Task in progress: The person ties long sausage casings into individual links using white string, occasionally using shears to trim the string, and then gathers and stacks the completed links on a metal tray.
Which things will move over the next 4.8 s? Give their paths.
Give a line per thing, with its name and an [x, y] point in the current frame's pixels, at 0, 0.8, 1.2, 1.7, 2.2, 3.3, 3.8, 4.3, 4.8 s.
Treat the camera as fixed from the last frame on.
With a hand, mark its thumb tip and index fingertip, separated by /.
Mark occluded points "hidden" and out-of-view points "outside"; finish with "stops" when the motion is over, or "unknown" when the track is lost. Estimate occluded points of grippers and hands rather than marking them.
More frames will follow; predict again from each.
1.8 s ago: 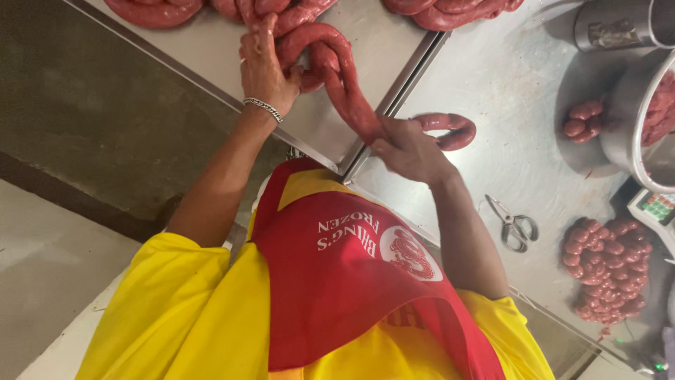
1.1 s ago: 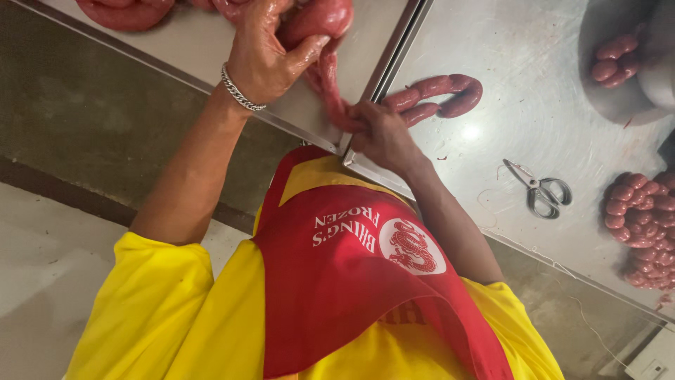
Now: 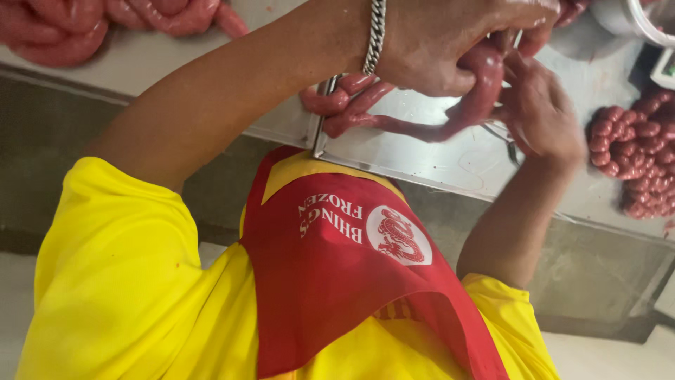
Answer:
long red sausage strand: [464, 106] [430, 94] [411, 69] [357, 77] [342, 51] [348, 90] [319, 99] [318, 89] [212, 21]
left hand: [481, 78]/[521, 48] [449, 46]/[499, 24] [442, 10]/outside outside [250, 60]/[243, 53] [243, 20]/[210, 5] [195, 30]/[197, 46] [237, 41]/[231, 44] [212, 49]/[218, 50]
right hand: [502, 87]/[487, 62] [429, 92]/[416, 87] [460, 98]/[448, 117] [501, 115]/[496, 117] outside [297, 29]/[289, 22] outside outside outside

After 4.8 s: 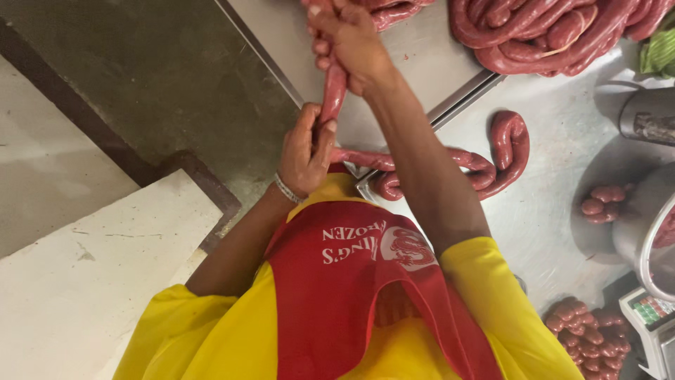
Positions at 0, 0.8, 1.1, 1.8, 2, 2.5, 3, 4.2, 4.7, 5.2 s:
long red sausage strand: [335, 95] [360, 152] [369, 152] [383, 103] [311, 87] [303, 100] [329, 112] [326, 110] [327, 112] [336, 121]
left hand: [326, 119]/[326, 118] [326, 91]/[328, 86] [333, 112]/[332, 106] [296, 70]/[291, 62] [290, 58]/[293, 54] [280, 28]/[292, 41] [284, 41]/[292, 53] [282, 45]/[288, 52] [271, 32]/[281, 42] [300, 20]/[305, 26]
right hand: [313, 13]/[313, 14] [391, 204]/[391, 179] [404, 220]/[406, 189] [310, 78]/[323, 34] [317, 104]/[314, 81] [302, 125]/[300, 103] [306, 18]/outside outside [332, 1]/outside [343, 20]/[334, 3]

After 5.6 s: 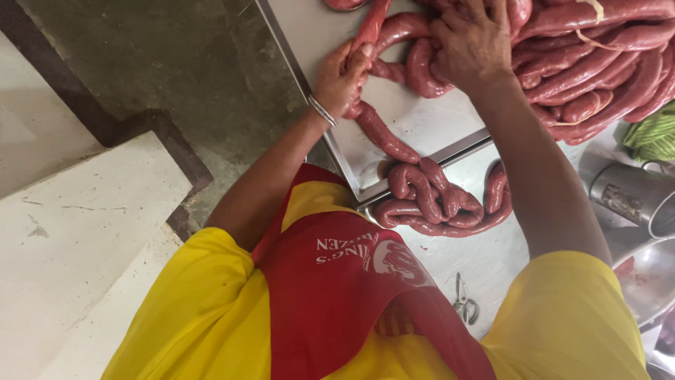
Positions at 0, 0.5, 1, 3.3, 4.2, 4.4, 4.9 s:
long red sausage strand: [380, 132] [391, 134] [391, 136] [399, 147] [394, 143] [369, 134] [352, 197]
left hand: [369, 49]/[371, 62] [368, 55]/[367, 72] [367, 55]/[368, 68] [368, 92]/[366, 104] [357, 139]/[359, 144] [368, 179]/[363, 176] [324, 258]/[321, 249]
right hand: [449, 50]/[444, 39] [423, 23]/outside [400, 6]/[409, 1] outside/[464, 0] outside [382, 93]/[404, 68] [367, 209]/[362, 179]

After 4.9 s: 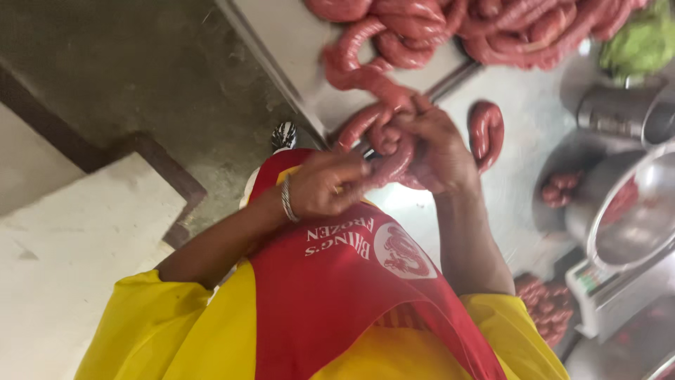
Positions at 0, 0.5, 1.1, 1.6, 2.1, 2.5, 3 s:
long red sausage strand: [385, 111] [372, 133] [391, 147] [358, 117] [343, 76] [328, 84] [340, 87]
black-handled shears: [530, 198] [530, 198] [530, 198] [474, 236] [475, 244] [499, 269] [499, 269]
left hand: [373, 186]/[367, 180] [373, 78]/[368, 40] [377, 155]/[388, 130] [411, 167]/[422, 138] [384, 126]/[396, 101] [375, 138]/[383, 116] [350, 157]/[345, 135]

